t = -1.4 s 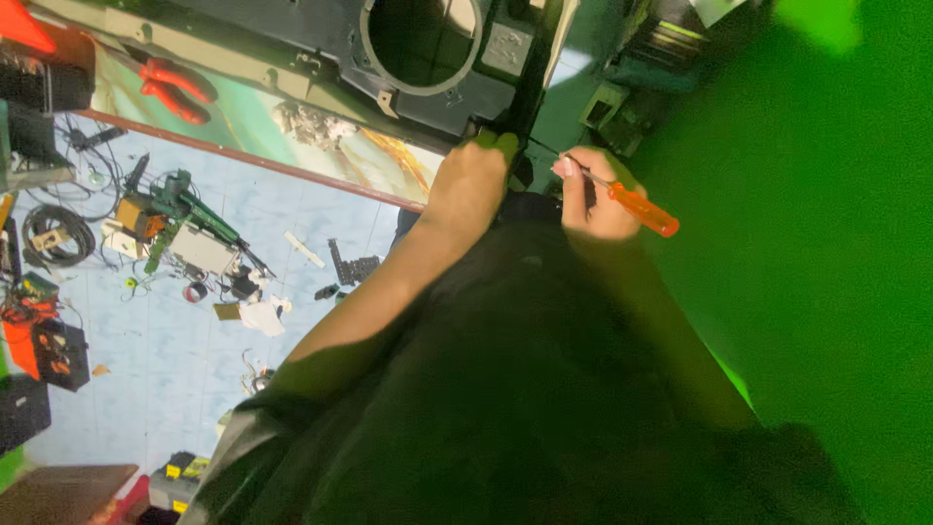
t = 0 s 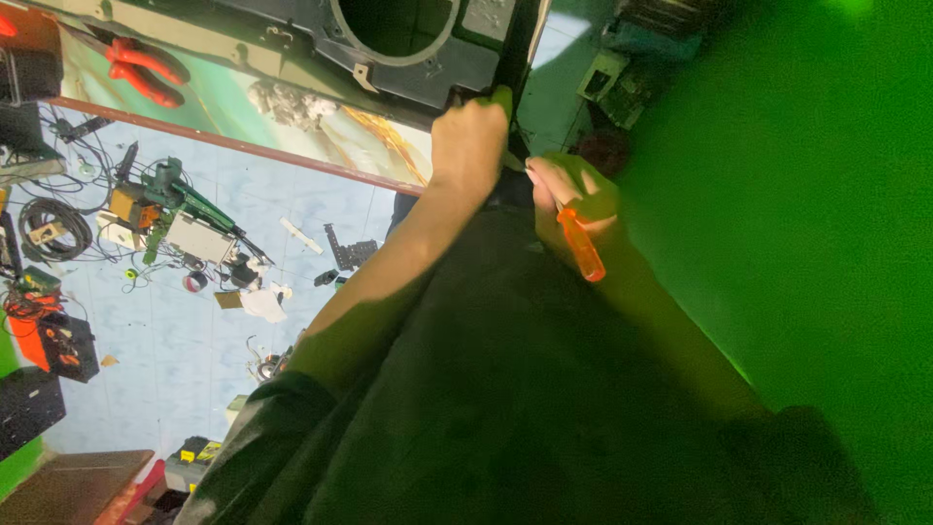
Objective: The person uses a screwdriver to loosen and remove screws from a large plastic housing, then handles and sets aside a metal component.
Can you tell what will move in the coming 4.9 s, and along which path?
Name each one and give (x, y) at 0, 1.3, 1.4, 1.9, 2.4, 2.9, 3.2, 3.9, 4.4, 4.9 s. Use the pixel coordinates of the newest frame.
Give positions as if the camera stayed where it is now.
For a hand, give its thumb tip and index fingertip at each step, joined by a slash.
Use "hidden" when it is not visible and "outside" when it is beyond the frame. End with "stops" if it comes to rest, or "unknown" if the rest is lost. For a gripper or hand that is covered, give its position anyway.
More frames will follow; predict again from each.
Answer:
orange-handled screwdriver: (566, 219) (538, 221) (535, 222) (540, 227) (544, 221) (545, 225) (561, 228) (559, 229) (607, 216) (570, 242)
left hand: (483, 134)/(489, 133) (500, 146)/(499, 142) (503, 147)/(500, 140) (509, 150)/(507, 125) (505, 149)/(506, 128) (504, 170)/(505, 131) (489, 167)/(501, 131) (517, 161)/(510, 127) (478, 180)/(474, 182) (511, 188)/(510, 159)
right hand: (532, 178)/(532, 165) (531, 201)/(523, 164) (528, 202)/(519, 167) (535, 202)/(530, 164) (536, 200)/(531, 164) (537, 194)/(526, 203) (547, 190)/(541, 167) (541, 194)/(534, 170) (574, 170)/(569, 159) (517, 196)/(514, 184)

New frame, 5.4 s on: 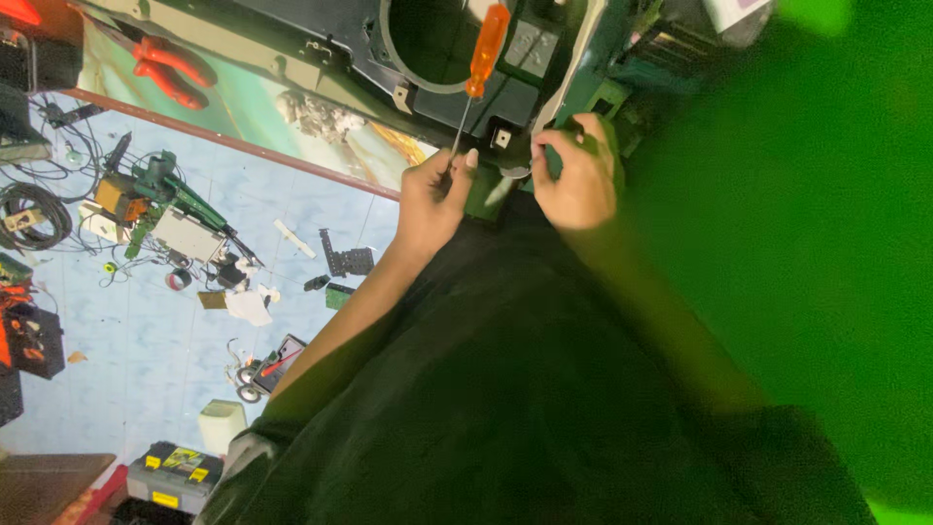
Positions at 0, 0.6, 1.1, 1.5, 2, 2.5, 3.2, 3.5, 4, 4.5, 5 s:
orange-handled screwdriver: (475, 89) (483, 85) (500, 87) (500, 86) (533, 129) (588, 161) (590, 107) stops
left hand: (473, 155)/(463, 182) (454, 141)/(446, 163) (464, 147)/(456, 167) (464, 142)/(453, 167) (473, 160)/(479, 150) (482, 129)/(472, 128) (485, 95)/(484, 85) (488, 97)/(486, 86) (487, 96)/(484, 83) (487, 92)/(481, 86) (485, 91)/(476, 85)
right hand: (539, 153)/(541, 139) (506, 140)/(515, 130) (504, 133)/(511, 123) (511, 131)/(517, 120) (513, 138)/(530, 131) (516, 133)/(537, 125) (541, 136)/(541, 103) (544, 128)/(543, 103) (536, 140)/(549, 92) (534, 145)/(540, 121) (536, 133)/(548, 94)

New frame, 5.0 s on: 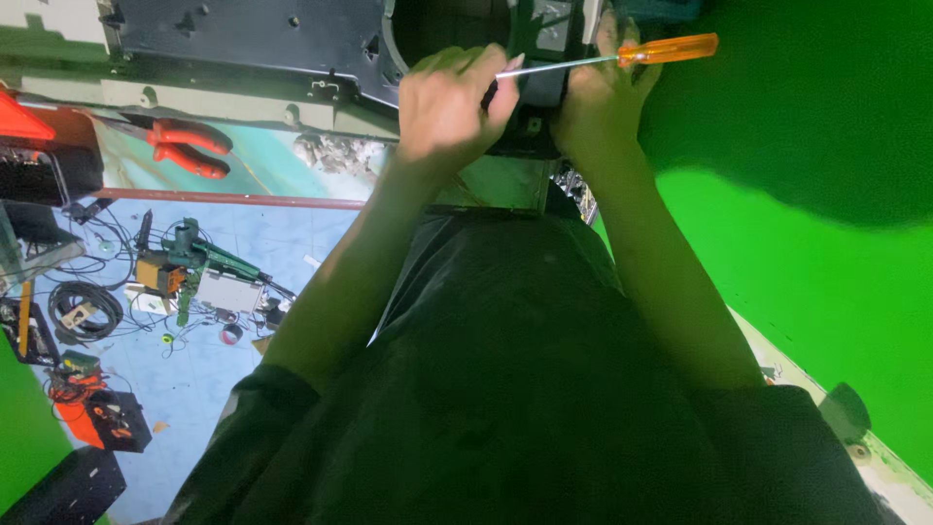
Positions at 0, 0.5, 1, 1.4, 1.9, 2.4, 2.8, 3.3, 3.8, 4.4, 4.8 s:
orange-handled screwdriver: (624, 55) (624, 52) (620, 53) (638, 106) (643, 239) (593, 219) (596, 223) (604, 219) (606, 211) (615, 207) (622, 200)
left hand: (512, 70)/(501, 66) (510, 75)/(503, 65) (508, 77)/(499, 73) (523, 106)/(525, 91) (534, 140)/(564, 82) (513, 95)/(567, 65) (501, 108)/(540, 34) (512, 112)/(540, 37) (519, 111)/(543, 34) (527, 121)/(542, 41) (543, 125)/(544, 39)
right hand: (558, 102)/(564, 59) (561, 95)/(554, 79) (594, 68)/(593, 61) (605, 97)/(591, 75) (631, 224)/(630, 206) (583, 215)/(583, 187) (583, 209)/(588, 187) (588, 206)/(591, 186) (592, 202)/(595, 180) (598, 189)/(602, 172) (606, 190)/(610, 170)

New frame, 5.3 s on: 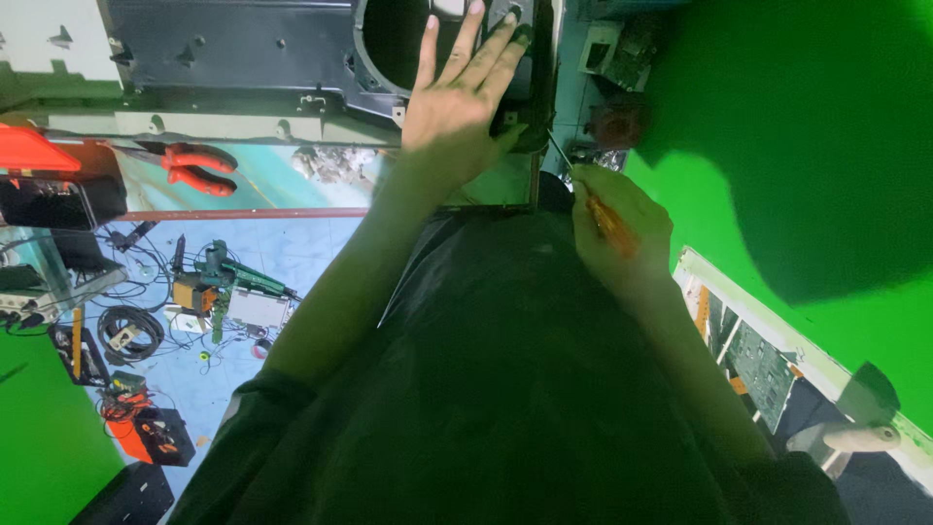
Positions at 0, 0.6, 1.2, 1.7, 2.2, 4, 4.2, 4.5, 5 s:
orange-handled screwdriver: (592, 203) (595, 194) (591, 203) (594, 203) (603, 203) (622, 209) (638, 199) (650, 190) (628, 175)
left hand: (510, 116)/(512, 38) (515, 118)/(518, 38) (522, 116)/(553, 66) (526, 116)/(549, 63) (532, 72)/(539, 76) unknown
right hand: (575, 188)/(577, 167) (577, 183)/(580, 165) (580, 194)/(582, 172) (584, 190)/(585, 173) (590, 185)/(592, 169) (609, 196)/(613, 172) (624, 195)/(629, 170) (631, 184)/(635, 162) (613, 171)/(615, 161)

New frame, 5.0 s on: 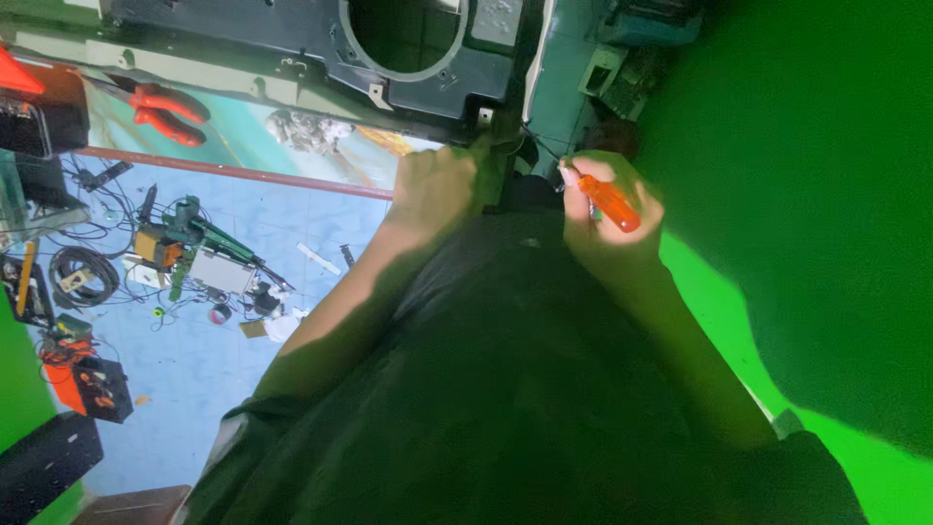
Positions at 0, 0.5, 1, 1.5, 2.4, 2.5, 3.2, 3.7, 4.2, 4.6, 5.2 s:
orange-handled screwdriver: (585, 182) (554, 162) (455, 8) (455, 42) (440, 28) (438, 23) (433, 12) outside outside outside outside
left hand: (464, 178)/(462, 176) (498, 160)/(490, 126) (422, 109)/(411, 106) (364, 75)/(349, 53) (351, 67)/(337, 46) (350, 64)/(337, 45) (350, 62)/(332, 48) (348, 69)/(326, 45) (350, 64)/(329, 46) (356, 87)/(327, 40) (354, 71)/(333, 46)
right hand: (570, 177)/(573, 166) (534, 152)/(541, 142) (478, 120)/(479, 112) (455, 94)/(455, 102) (471, 100)/(476, 100) (472, 98)/(475, 97) (458, 117)/(468, 118) (452, 121)/(452, 118) (450, 120)/(451, 120) (458, 124)/(459, 130) (450, 124)/(446, 124)

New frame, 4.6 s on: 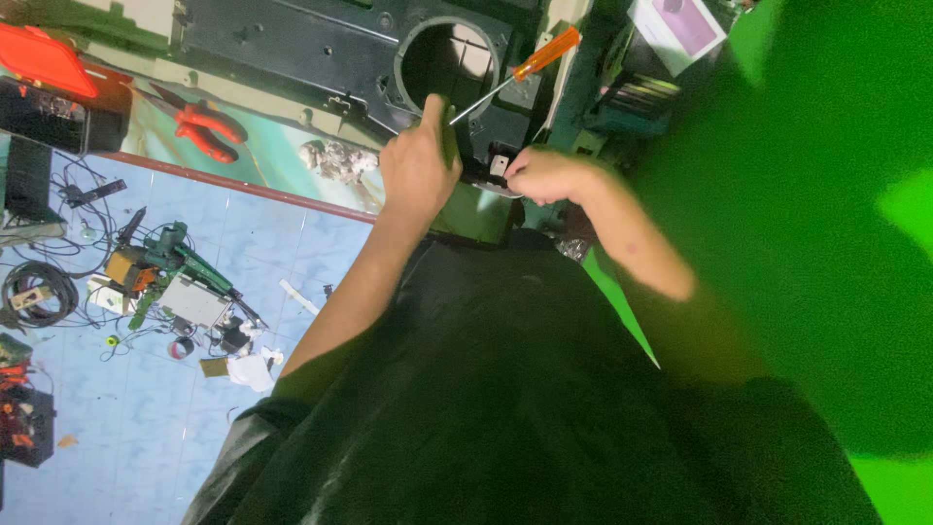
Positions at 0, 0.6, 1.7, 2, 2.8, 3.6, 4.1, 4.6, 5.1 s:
orange-handled screwdriver: (520, 73) (523, 84) (564, 132) (577, 135) (695, 199) (641, 238) (616, 239) (630, 243) (633, 238)
left hand: (448, 148)/(439, 110) (452, 136)/(443, 115) (497, 161)/(503, 145) (498, 159)/(497, 150) (514, 167)/(521, 148) (531, 180)/(528, 166) (542, 195)/(534, 158) (543, 197)/(529, 171) (545, 188)/(537, 159)
right hand: (514, 190)/(510, 195) (512, 189)/(504, 189) (536, 168)/(509, 161) (529, 157)/(520, 134) (670, 181)/(662, 182) (619, 215)/(617, 207) (601, 235)/(599, 217) (608, 236)/(610, 224) (617, 224)/(610, 219)

